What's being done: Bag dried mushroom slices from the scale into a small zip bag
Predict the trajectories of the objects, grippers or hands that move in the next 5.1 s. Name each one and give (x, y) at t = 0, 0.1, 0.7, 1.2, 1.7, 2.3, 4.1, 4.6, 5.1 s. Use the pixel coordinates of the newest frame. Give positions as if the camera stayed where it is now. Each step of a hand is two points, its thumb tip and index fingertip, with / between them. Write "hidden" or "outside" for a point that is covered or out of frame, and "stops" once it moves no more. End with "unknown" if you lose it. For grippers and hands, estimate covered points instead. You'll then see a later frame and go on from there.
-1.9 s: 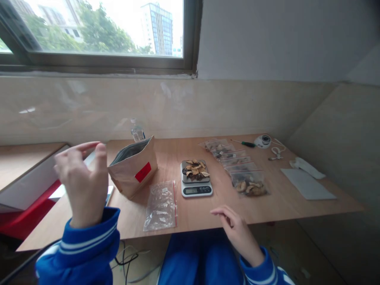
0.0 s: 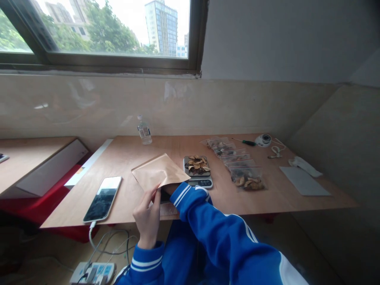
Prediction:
left hand: (159, 191)/(159, 184) (158, 190)/(158, 184) (149, 183)/(146, 178) (153, 183)/(152, 178) (149, 179)/(145, 173) (145, 181)/(141, 177) (161, 189)/(161, 183) (158, 188)/(158, 182) (156, 187)/(155, 181)

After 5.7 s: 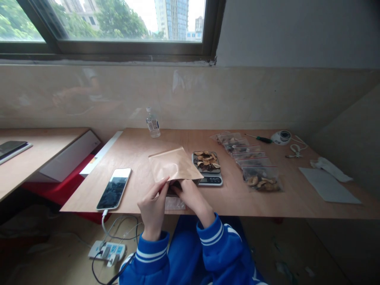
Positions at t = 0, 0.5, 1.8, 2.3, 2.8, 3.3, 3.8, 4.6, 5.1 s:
kraft paper pouch with red label: (172, 167) (172, 166) (164, 150) stops
small clear zip bag: (175, 203) (175, 203) (175, 203) (174, 210) (183, 244) (193, 225) (209, 166) (211, 168) (207, 169)
left hand: (167, 184)/(168, 177) (161, 174)/(161, 169) (179, 196)/(181, 191) (188, 196)/(183, 192) (184, 207)/(184, 206) (189, 213)/(191, 212) (194, 204)/(196, 204) (178, 192)/(177, 196) (184, 186)/(182, 192)
right hand: (173, 186)/(168, 185) (185, 187)/(183, 187) (209, 226)/(201, 225) (210, 244)/(201, 244) (198, 228)/(191, 216) (189, 204)/(185, 201) (198, 195)/(195, 195) (208, 191)/(205, 195) (208, 167)/(213, 157)

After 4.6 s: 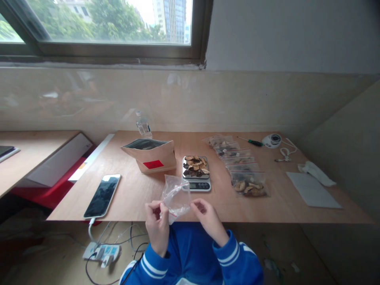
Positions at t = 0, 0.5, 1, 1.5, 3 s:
small clear zip bag: (176, 197) (168, 195) (176, 197) (180, 196) (173, 183)
bunch of dried mushroom slices: (195, 167) (195, 167) (193, 167) (189, 178) (175, 185)
left hand: (162, 203)/(161, 206) (169, 196)/(167, 202) (172, 197)/(170, 203) (178, 193)/(177, 197) (166, 188)/(167, 190)
right hand: (193, 201)/(191, 204) (196, 174)/(202, 163) (201, 172)/(200, 169) (189, 173)/(185, 179) (190, 168)/(187, 164)

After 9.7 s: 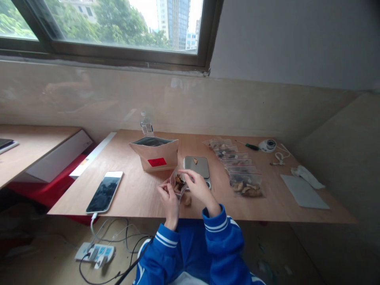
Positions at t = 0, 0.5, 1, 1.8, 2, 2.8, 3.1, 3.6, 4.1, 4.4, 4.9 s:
small clear zip bag: (178, 183) (175, 180) (172, 181) (169, 185) (169, 185) (187, 193) (187, 192) (190, 198) (192, 195) (187, 196) (180, 195)
bunch of dried mushroom slices: (179, 184) (176, 181) (172, 182) (169, 187) (169, 186) (189, 197) (187, 195) (189, 197) (190, 197) (186, 198) (181, 198)
left hand: (169, 183)/(169, 186) (164, 183)/(164, 186) (162, 186)/(162, 188) (159, 191)/(160, 194) (158, 191)/(160, 194) (172, 182)/(174, 183) (170, 183)/(171, 183) (171, 188)/(173, 186) (173, 189)/(174, 187) (176, 192)/(177, 191) (174, 192)/(177, 191)
right hand: (187, 173)/(180, 169) (195, 163)/(191, 162) (187, 188)/(181, 184) (173, 172)/(171, 167) (177, 188)/(178, 178) (200, 187)/(194, 185) (204, 184)/(204, 186) (210, 191)/(209, 190) (216, 191)/(214, 190) (195, 190)/(194, 184) (182, 187)/(181, 191)

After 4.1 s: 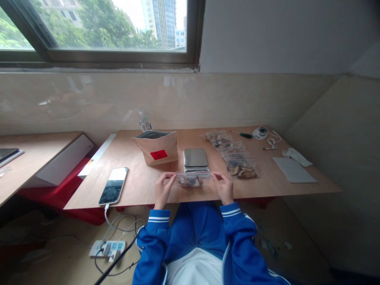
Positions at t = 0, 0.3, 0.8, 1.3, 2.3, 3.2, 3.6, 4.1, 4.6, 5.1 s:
small clear zip bag: (192, 180) (188, 181) (182, 181) (183, 181) (184, 182) (188, 180) (190, 181) (270, 162) (253, 178) (253, 177)
bunch of dried mushroom slices: (191, 182) (187, 182) (183, 183) (184, 184) (184, 183) (188, 182) (189, 182) (267, 168) (246, 181) (244, 180)
left hand: (175, 176)/(176, 175) (178, 178)/(179, 178) (176, 178)/(179, 178) (178, 177)/(181, 177) (177, 177)/(180, 178) (178, 177)/(180, 178) (175, 178)/(173, 182) (178, 180)/(176, 187) (172, 183)/(171, 190) (154, 161)/(134, 152)
right hand: (214, 174)/(212, 174) (195, 174)/(193, 170) (183, 174)/(182, 177) (186, 175)/(185, 178) (187, 174)/(186, 177) (194, 174)/(196, 177) (203, 174)/(202, 178) (292, 142)/(292, 147) (253, 169)/(260, 163) (247, 174)/(246, 167)

